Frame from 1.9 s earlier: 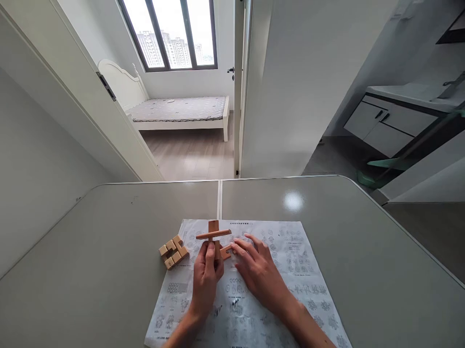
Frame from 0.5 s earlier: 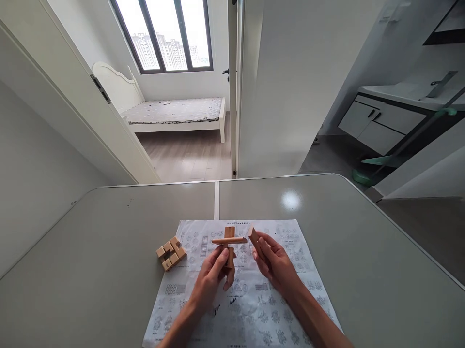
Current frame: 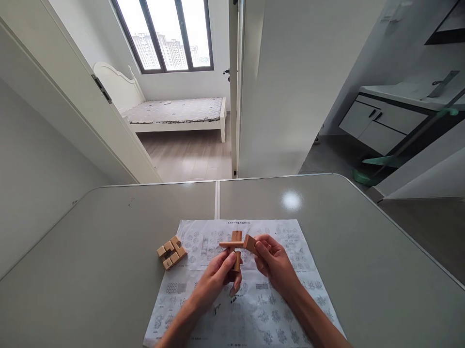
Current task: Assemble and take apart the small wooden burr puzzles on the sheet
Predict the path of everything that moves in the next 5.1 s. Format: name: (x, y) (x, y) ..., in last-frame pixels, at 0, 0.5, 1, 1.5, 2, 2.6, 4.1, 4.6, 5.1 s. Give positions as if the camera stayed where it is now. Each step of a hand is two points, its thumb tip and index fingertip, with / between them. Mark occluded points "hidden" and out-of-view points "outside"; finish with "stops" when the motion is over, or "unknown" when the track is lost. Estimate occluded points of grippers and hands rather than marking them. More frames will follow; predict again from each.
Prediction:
reddish wooden cross puzzle: (235, 246) (238, 247) (233, 246) (237, 247) (237, 248) (257, 229) (280, 226) stops
flat reddish wooden slat: (251, 245) (249, 246) (243, 240) (244, 249) (243, 247) hidden hidden hidden hidden
light wooden block burr puzzle: (171, 252) (171, 252) (171, 252) (171, 252) (171, 252) (171, 252) (167, 261) (169, 260) (171, 264)
left hand: (235, 253)/(236, 267) (239, 257)/(240, 268) (230, 251)/(232, 265) (233, 256)/(240, 267) (231, 256)/(235, 270) (223, 243)/(233, 263) (185, 264)/(170, 251) (183, 261)/(169, 243) (183, 265)/(175, 249)
right hand: (257, 242)/(255, 247) (256, 243)/(255, 246) (254, 243)/(249, 245) (248, 248)/(246, 249) (248, 249)/(244, 253) (259, 237)/(259, 250) (260, 241)/(257, 247) (256, 249)/(255, 252) (253, 254)/(253, 256)

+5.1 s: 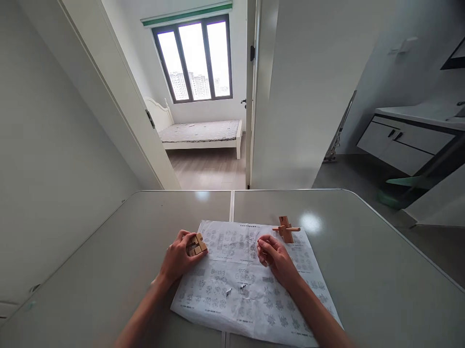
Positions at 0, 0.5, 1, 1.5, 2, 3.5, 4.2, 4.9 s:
light wooden block burr puzzle: (196, 246) (240, 257) (248, 260) (247, 258) (246, 251) (252, 248) (237, 236) (244, 249)
left hand: (205, 250)/(199, 237) (248, 272)/(246, 247) (253, 281)/(254, 249) (242, 281)/(243, 249) (240, 268)/(241, 240) (244, 271)/(243, 252) (239, 244)/(241, 244) (244, 267)/(244, 242)
right hand: (260, 241)/(261, 246) (260, 246)/(259, 251) (258, 255)/(258, 253) (257, 277)/(253, 249) (246, 274)/(249, 244) (251, 257)/(251, 254) (256, 246)/(256, 247) (251, 255)/(247, 253)

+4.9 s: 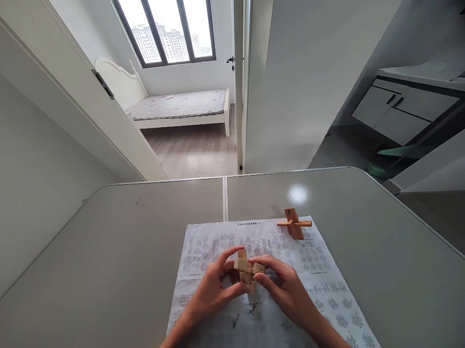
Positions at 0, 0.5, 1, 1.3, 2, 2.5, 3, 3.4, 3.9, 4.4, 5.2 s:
light wooden block burr puzzle: (247, 269) (248, 273) (248, 277) (250, 279) (250, 282) (224, 249) (232, 255) (238, 260) (243, 265) (247, 271) (247, 279)
left hand: (247, 286)/(243, 249) (252, 299)/(250, 257) (244, 276)/(249, 269) (246, 280)/(251, 274) (258, 315)/(253, 270) (235, 264)/(224, 241) (241, 274)/(231, 245) (247, 282)/(237, 249) (247, 287)/(244, 254) (249, 290)/(250, 258) (253, 315)/(251, 263)
right hand: (255, 273)/(249, 266) (253, 276)/(257, 277) (253, 276)/(259, 281) (253, 277)/(258, 283) (257, 269)/(257, 280) (254, 280)/(253, 263) (252, 295)/(255, 262) (260, 268)/(254, 259) (261, 274)/(255, 268) (262, 278)/(251, 271) (259, 276)/(256, 278)

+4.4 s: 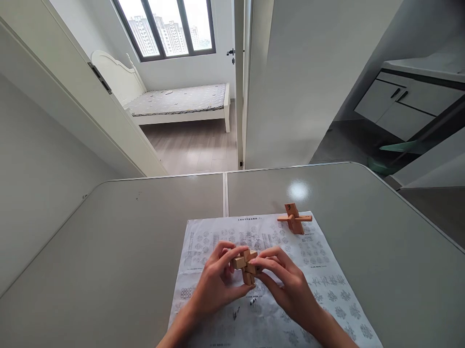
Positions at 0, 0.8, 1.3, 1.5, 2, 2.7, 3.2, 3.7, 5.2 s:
light wooden block burr puzzle: (246, 265) (247, 272) (249, 284) (246, 276) (270, 235) (280, 232) stops
left hand: (249, 284)/(249, 252) (252, 307)/(251, 257) (255, 315)/(255, 264) (249, 309)/(251, 257) (198, 239)/(218, 234) (193, 237)/(201, 232) stops
right hand: (261, 272)/(251, 265) (259, 269)/(255, 272) (257, 271)/(255, 292) (258, 269)/(252, 287) (275, 242)/(267, 248) (285, 239)/(276, 237) (277, 245)/(271, 244) (263, 255)/(262, 260) (262, 256)/(261, 260)

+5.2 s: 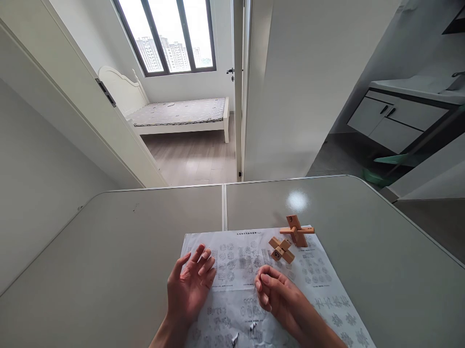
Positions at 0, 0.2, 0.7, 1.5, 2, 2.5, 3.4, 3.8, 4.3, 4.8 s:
reddish wooden cross puzzle: (296, 231) (296, 231) (296, 231) (296, 231) (296, 231) (296, 231) (295, 231) (318, 231) (267, 289) (249, 275)
left hand: (194, 254)/(200, 249) (194, 254)/(200, 249) (193, 254)/(199, 249) (194, 254)/(199, 249) (194, 254)/(199, 249) (194, 254)/(199, 249) (193, 254)/(199, 250) (194, 255)/(201, 250) (226, 272)/(229, 288) (234, 273)/(227, 295)
right hand: (263, 275)/(262, 279) (263, 276)/(262, 280) (263, 277)/(262, 280) (263, 276)/(262, 282) (266, 276)/(267, 287) (318, 250)/(323, 276) (315, 235)/(308, 233) (325, 239)/(328, 257) (283, 307)/(292, 306) (262, 272)/(256, 273)

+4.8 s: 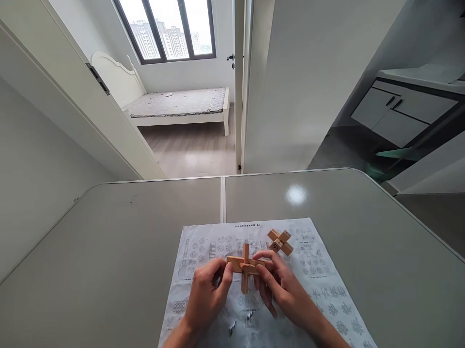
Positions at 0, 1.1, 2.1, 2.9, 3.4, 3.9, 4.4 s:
reddish wooden cross puzzle: (246, 267) (245, 272) (247, 273) (243, 270) (220, 255) (224, 256) (232, 266)
flat reddish wooden slat: hidden hidden hidden (256, 262) (252, 277) (247, 283) (253, 280)
left hand: (231, 265)/(223, 286) (250, 298)/(240, 249) (255, 306)/(246, 249) (233, 269)/(234, 271) (217, 251)/(218, 257) (220, 254)/(221, 257) (227, 264)/(226, 267)
right hand: (259, 264)/(253, 265) (258, 265)/(255, 273) (248, 279)/(247, 266) (252, 271)/(252, 255) (250, 281)/(241, 268) (246, 286)/(248, 294) (248, 283)/(245, 278)

